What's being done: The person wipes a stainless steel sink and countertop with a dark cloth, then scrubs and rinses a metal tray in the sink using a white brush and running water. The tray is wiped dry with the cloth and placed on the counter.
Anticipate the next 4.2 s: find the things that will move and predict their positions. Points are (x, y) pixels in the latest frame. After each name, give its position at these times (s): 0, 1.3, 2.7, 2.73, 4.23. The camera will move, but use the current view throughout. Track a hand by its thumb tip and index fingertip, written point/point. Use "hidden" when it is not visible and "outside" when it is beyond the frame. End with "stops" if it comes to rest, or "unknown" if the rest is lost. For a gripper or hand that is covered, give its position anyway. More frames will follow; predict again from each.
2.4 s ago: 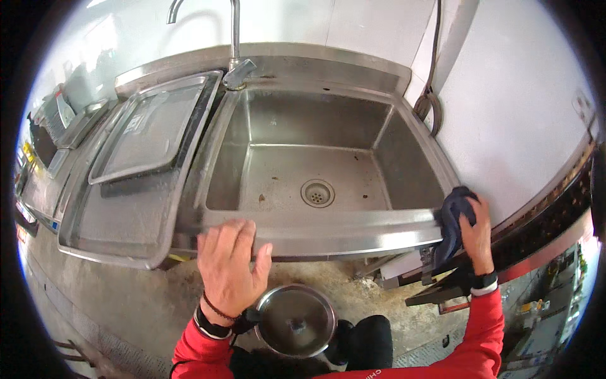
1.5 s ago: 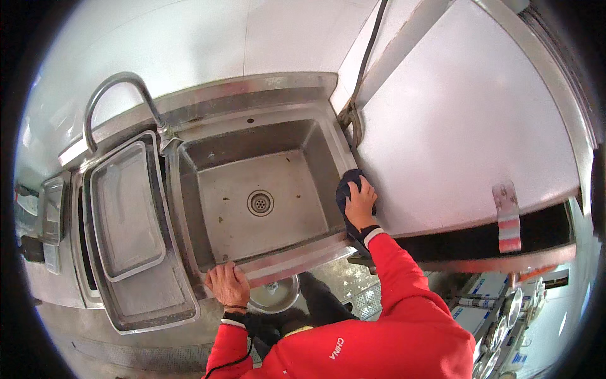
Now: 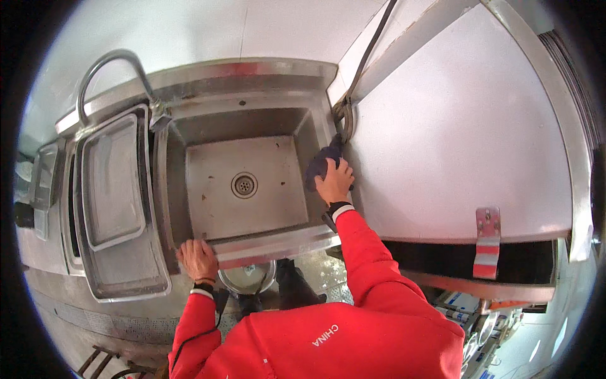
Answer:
dark navy cloth: (325, 165) (324, 169) (325, 186) stops
left hand: (202, 243)/(200, 245) (201, 243)/(199, 243) (342, 375)/(349, 376) (337, 372)/(345, 373) (345, 321)/(356, 310)
right hand: (320, 177)/(330, 159) (326, 178)/(321, 161) (338, 192)/(322, 181) (338, 191)/(322, 181) (332, 195)/(322, 184)

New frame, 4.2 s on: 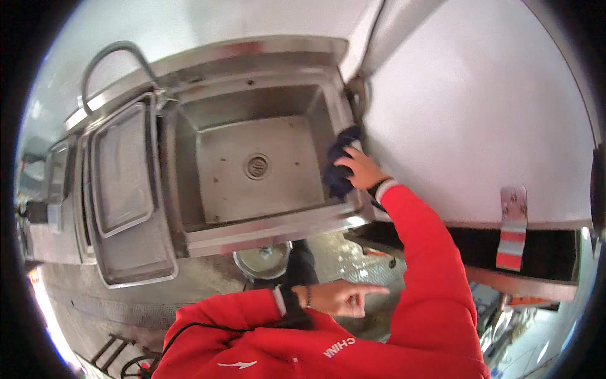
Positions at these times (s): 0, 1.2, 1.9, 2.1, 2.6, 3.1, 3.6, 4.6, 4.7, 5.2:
dark navy cloth: (341, 163) (191, 62) (302, 50) outside (188, 71) (220, 90) (298, 73) (187, 92) (185, 99) (292, 80)
left hand: (357, 311)/(370, 299) (210, 233)/(210, 237) (208, 232)/(208, 235) (211, 236)/(210, 239) stops
right hand: (348, 175)/(338, 164) (192, 77)/(187, 62) (304, 49)/(310, 37) outside (188, 88)/(180, 77) (222, 102)/(219, 89) (280, 81)/(291, 73) (184, 106)/(179, 86) (187, 110)/(180, 92) (293, 84)/(295, 71)

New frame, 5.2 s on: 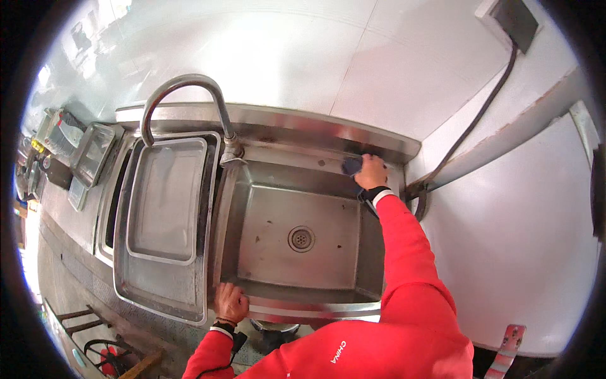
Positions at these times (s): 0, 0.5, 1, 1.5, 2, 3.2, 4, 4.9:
dark navy cloth: (358, 166) (335, 140) (380, 168) (378, 242) (378, 170) (238, 199) (227, 261) (231, 224)
left hand: (241, 296)/(240, 294) (235, 298)/(236, 295) (236, 298)/(236, 295) (240, 293)/(240, 291) (242, 297)/(240, 294) (246, 295)/(245, 292) (237, 315)/(229, 307) (239, 307)/(234, 299)
right hand: (358, 170)/(363, 157) (346, 144)/(342, 128) (381, 184)/(384, 168) (384, 250)/(385, 238) (381, 185)/(387, 170) (234, 215)/(234, 195) (231, 284)/(220, 273) (246, 236)/(238, 221)

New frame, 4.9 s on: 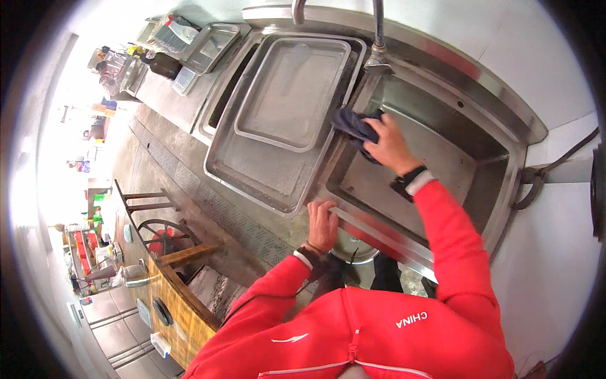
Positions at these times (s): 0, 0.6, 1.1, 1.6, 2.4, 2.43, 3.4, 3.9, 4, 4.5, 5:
dark navy cloth: (359, 129) (382, 228) (451, 207) (447, 160) (379, 172) (380, 176) (344, 186) (412, 168) (397, 142) (399, 191) (421, 147)
left hand: (333, 215)/(333, 204) (334, 201)/(338, 195) (334, 195)/(334, 187) (329, 208)/(332, 201) (327, 209)/(329, 201) (327, 209)/(330, 201) (330, 208)/(332, 198) (328, 209)/(332, 198) (327, 209)/(331, 199) stops
right hand: (370, 145)/(368, 128) (388, 252)/(382, 238) (461, 198)/(469, 189) (431, 152)/(441, 144) (385, 201)/(382, 196) (391, 204)/(389, 201) (358, 208)/(351, 198) (420, 165)/(413, 163) (409, 148)/(398, 140) (406, 194)/(400, 189) (437, 157)/(431, 153)

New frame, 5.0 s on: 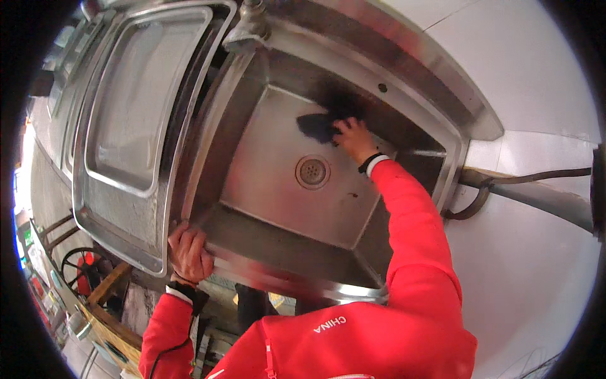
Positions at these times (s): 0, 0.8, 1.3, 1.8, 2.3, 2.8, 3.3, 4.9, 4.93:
dark navy cloth: (324, 127) (308, 204) (349, 137) (355, 167) (333, 205) (271, 142) (283, 110) (252, 166) (252, 174)
right hand: (344, 143)/(336, 139) (315, 209)/(308, 207) (355, 161)/(357, 143) (366, 198)/(371, 172) (316, 227)/(318, 215) (267, 143)/(267, 132) (308, 182)/(311, 172) (258, 196)/(251, 173) (262, 204)/(254, 182)

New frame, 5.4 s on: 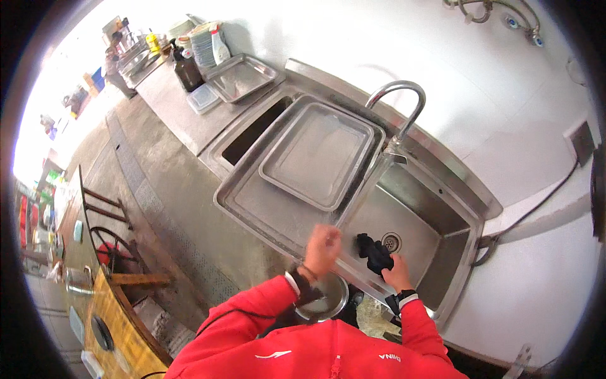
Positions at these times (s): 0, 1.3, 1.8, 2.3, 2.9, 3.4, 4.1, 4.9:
left hand: (332, 238)/(332, 230) (294, 170)/(295, 176) (309, 184)/(307, 191) (250, 147)/(247, 137) (367, 319)/(372, 312) (366, 258)/(365, 253) (162, 204)/(158, 203) (138, 244)/(141, 247)
right hand: (385, 269)/(390, 256) (377, 269)/(384, 260) (384, 267)/(391, 261) (375, 324)/(384, 324) outside/(308, 377) outside (322, 368)/(322, 370) (222, 180)/(225, 178)

